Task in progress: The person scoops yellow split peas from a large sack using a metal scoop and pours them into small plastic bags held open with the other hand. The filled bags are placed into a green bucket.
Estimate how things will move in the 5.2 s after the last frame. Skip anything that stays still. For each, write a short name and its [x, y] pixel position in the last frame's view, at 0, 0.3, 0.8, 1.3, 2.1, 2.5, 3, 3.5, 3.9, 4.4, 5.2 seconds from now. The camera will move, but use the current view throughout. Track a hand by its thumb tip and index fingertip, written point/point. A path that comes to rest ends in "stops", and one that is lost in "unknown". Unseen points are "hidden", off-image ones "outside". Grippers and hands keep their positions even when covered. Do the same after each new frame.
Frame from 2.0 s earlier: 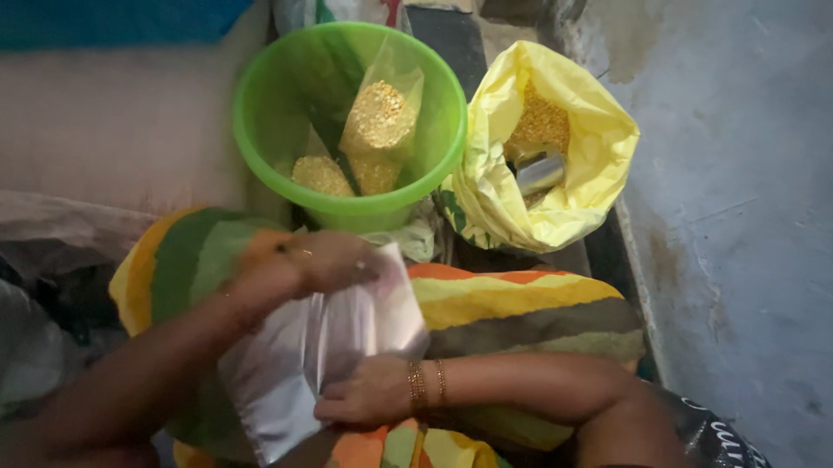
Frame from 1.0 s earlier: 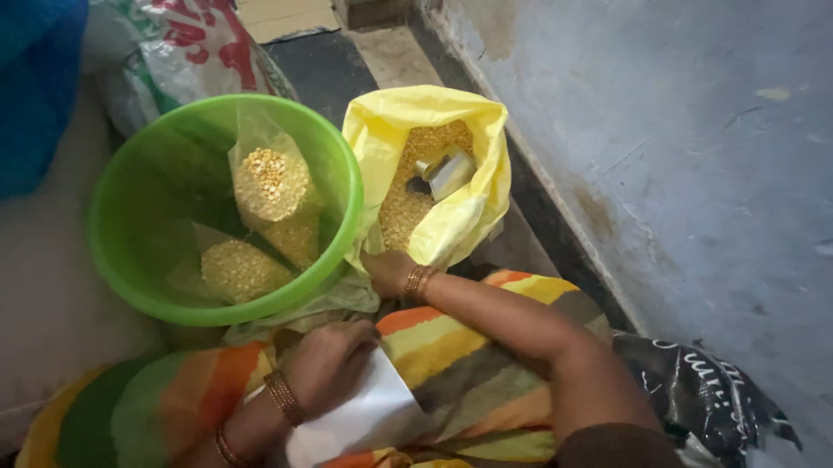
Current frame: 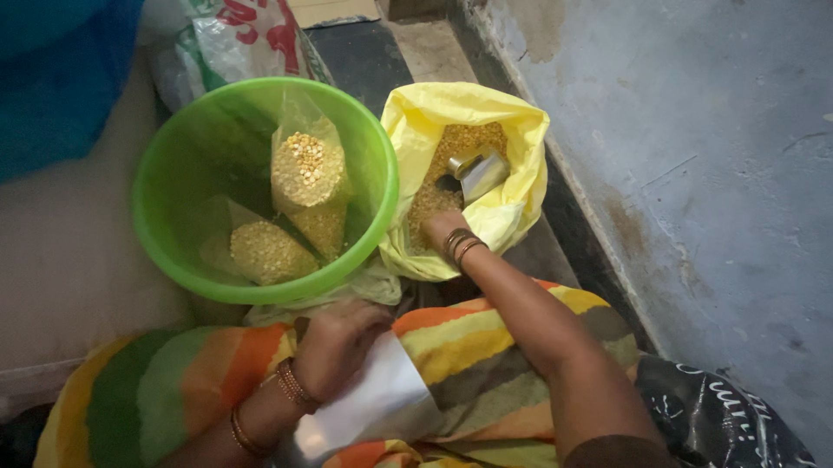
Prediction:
small clear plastic bag: hidden hidden hidden hidden [347, 377] [466, 200] [482, 170] [457, 168] [436, 184] [443, 226] [474, 266]
stack of empty clear plastic bags: [367, 400] [366, 405] [362, 402] [361, 411] [340, 412] [339, 401] [343, 424] outside [380, 412] stops
left hand: [383, 330]/[385, 320] [376, 339]/[388, 328] [371, 334]/[362, 324] [376, 387]/[375, 360] [362, 324]/[365, 313] [345, 307]/[334, 262] [357, 357]/[356, 307] [456, 466]/[459, 456] [485, 318]/[497, 309] [418, 263]/[435, 246] [419, 301]/[450, 268]
right hand: [429, 233]/[431, 234] [427, 212]/[423, 212] [427, 205]/[423, 206] [445, 210]/[435, 207] [382, 342]/[373, 321] [534, 157]/[531, 149] [518, 164]/[518, 154] [475, 177]/[468, 166] [446, 224]/[453, 217] [449, 266]/[466, 252] [501, 189]/[503, 181]

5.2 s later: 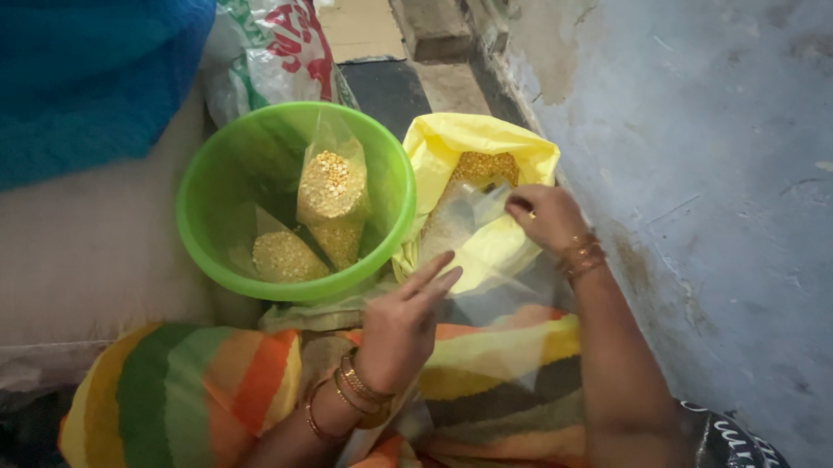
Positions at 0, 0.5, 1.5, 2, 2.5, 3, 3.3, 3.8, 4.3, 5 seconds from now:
steel scoop cup with handle: [488, 204] [488, 204] [467, 192] [480, 191] [473, 183] [490, 179] [465, 225] [499, 208] [527, 233] [524, 399]
small clear plastic bag: [479, 279] [432, 331] [443, 291] [445, 292] [443, 297] [446, 293] [452, 298] [466, 309] [460, 295] [443, 318]
left hand: [427, 306]/[456, 276] [405, 336]/[409, 333] [418, 285]/[435, 256] [427, 298]/[444, 268] [421, 301]/[441, 270] [419, 305]/[438, 269] [423, 308]/[441, 268] [427, 327]/[447, 279] [414, 318]/[434, 276] [446, 329]/[456, 308]
right hand: [508, 211]/[510, 204] [448, 283]/[444, 275] [473, 214]/[460, 191] [485, 224]/[484, 225] [461, 212]/[458, 206] [483, 221]/[483, 221] [460, 248]/[455, 244] [531, 184]/[538, 202] [584, 212]/[587, 211] [498, 336]/[526, 312]

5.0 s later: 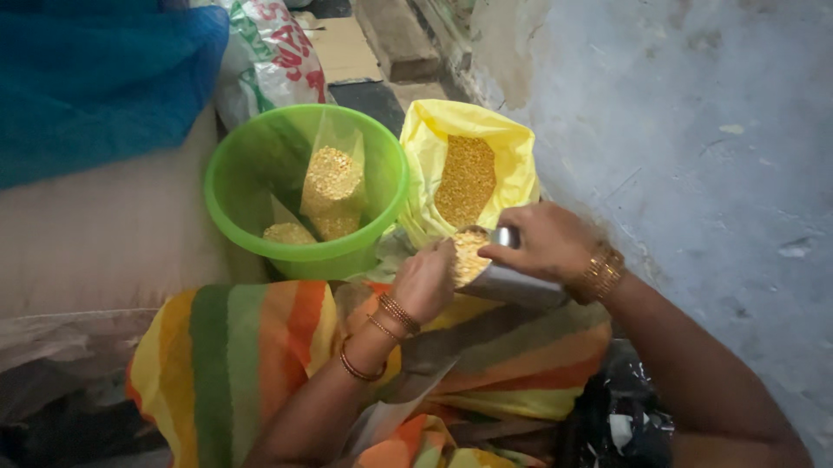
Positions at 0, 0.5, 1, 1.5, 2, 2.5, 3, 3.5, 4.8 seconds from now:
steel scoop cup with handle: [505, 270] [503, 235] [571, 111] [535, 135] [510, 147] [503, 143] [506, 155] [459, 157] [459, 157]
small clear plastic bag: [436, 260] [438, 239] [486, 169] [470, 187] [459, 192] [459, 191] [458, 182] [452, 179] [444, 191]
left hand: [439, 269]/[446, 252] [445, 237]/[443, 198] [509, 114]/[507, 75] [482, 143]/[481, 119] [456, 169]/[463, 152] [447, 178]/[457, 160] [436, 176]/[441, 154] [437, 178]/[439, 153] [432, 169]/[451, 136]
right hand: [483, 254]/[504, 239] [474, 216]/[498, 202] [547, 92]/[569, 80] [526, 125]/[543, 119] [499, 137]/[518, 129] [496, 133]/[514, 127] [509, 140]/[530, 143] [477, 147]/[480, 145] [440, 178]/[435, 179]

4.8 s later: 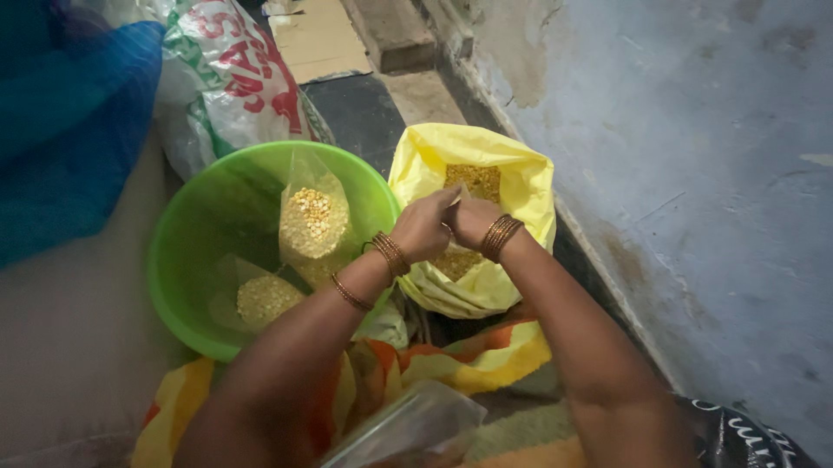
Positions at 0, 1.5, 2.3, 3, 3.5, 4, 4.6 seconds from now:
small clear plastic bag: [456, 244] [461, 233] [462, 233] [468, 222] [443, 182] [459, 209] [451, 236]
left hand: [439, 227]/[459, 183] [437, 219]/[444, 177] [446, 226]/[451, 183] [445, 214]/[445, 176] [412, 158]/[385, 118] [444, 194]/[435, 142] [436, 219]/[440, 202]
right hand: [449, 224]/[444, 224] [478, 212]/[470, 207] [475, 200]/[476, 205] [485, 192]/[485, 184] [481, 253]/[487, 254] [405, 266]/[395, 256] [461, 224]/[467, 218]

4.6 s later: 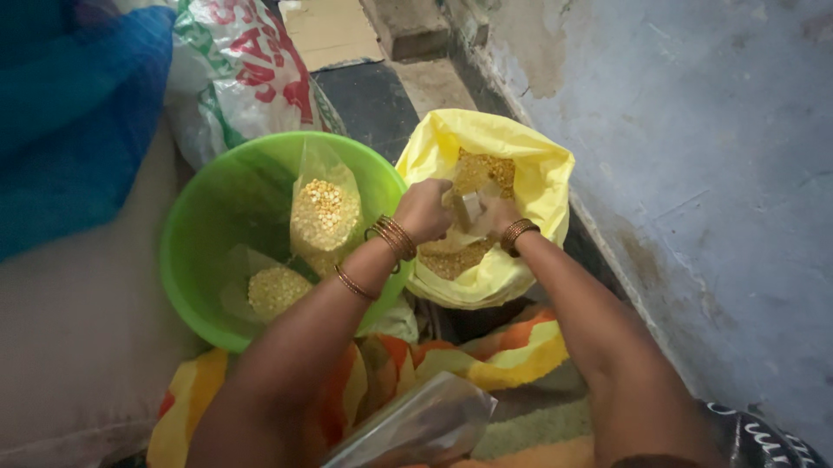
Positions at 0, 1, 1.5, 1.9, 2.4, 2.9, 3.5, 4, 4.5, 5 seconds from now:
steel scoop cup with handle: [474, 205] [497, 192] [484, 207] [550, 175] [517, 202] [568, 169] [464, 177] [468, 179] [472, 182] [536, 170]
small clear plastic bag: [461, 227] [463, 225] [473, 227] [486, 225] [477, 234] [485, 225] [475, 220] [473, 224] [477, 225] [480, 225]
left hand: [446, 210]/[450, 193] [449, 220]/[464, 196] [457, 224]/[470, 189] [458, 222]/[465, 190] [471, 218]/[474, 190] [461, 224]/[465, 179] [457, 226]/[472, 187] [453, 228]/[463, 193] stops
right hand: [469, 216]/[475, 209] [468, 209]/[471, 206] [489, 186]/[495, 197] [583, 147]/[588, 163] [515, 188]/[537, 177] [528, 180]/[542, 171] [480, 186]/[489, 178] [470, 195]/[486, 188] [480, 184]/[488, 178] [551, 174]/[569, 157]

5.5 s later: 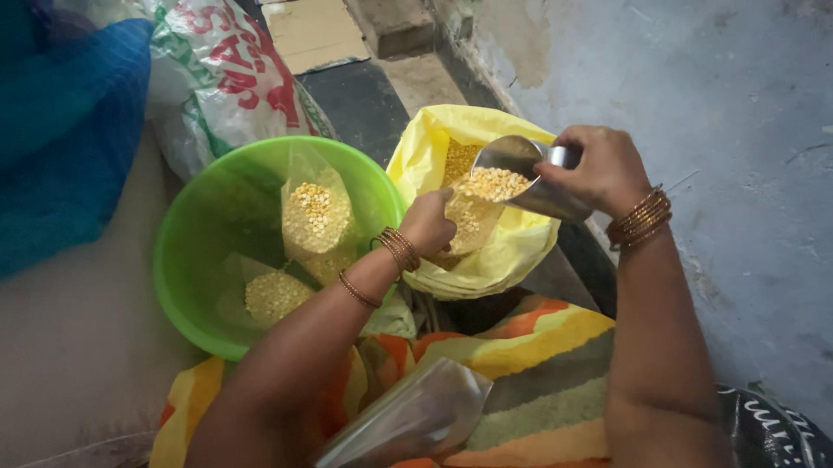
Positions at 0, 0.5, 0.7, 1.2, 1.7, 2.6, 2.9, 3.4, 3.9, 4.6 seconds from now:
steel scoop cup with handle: [531, 179] [489, 188] [488, 189] [486, 191] [483, 193] [521, 167] [473, 191] [494, 180] [539, 172] [529, 179]
left hand: [443, 221]/[452, 191] [445, 222]/[452, 190] [445, 220]/[454, 198] [426, 181]/[433, 149] [442, 222]/[452, 187] [439, 225]/[451, 192] [440, 226]/[458, 200] [445, 223]/[457, 189] [449, 222]/[456, 186] [446, 220]/[451, 186]
right hand: [540, 169]/[555, 150] [513, 193]/[505, 160] [499, 239]/[482, 223] [499, 193]/[507, 197] [513, 164]/[515, 166] [481, 179]/[487, 183] [453, 202]/[457, 201] [501, 167]/[514, 166] [564, 166]/[575, 158] [541, 181]/[553, 153]

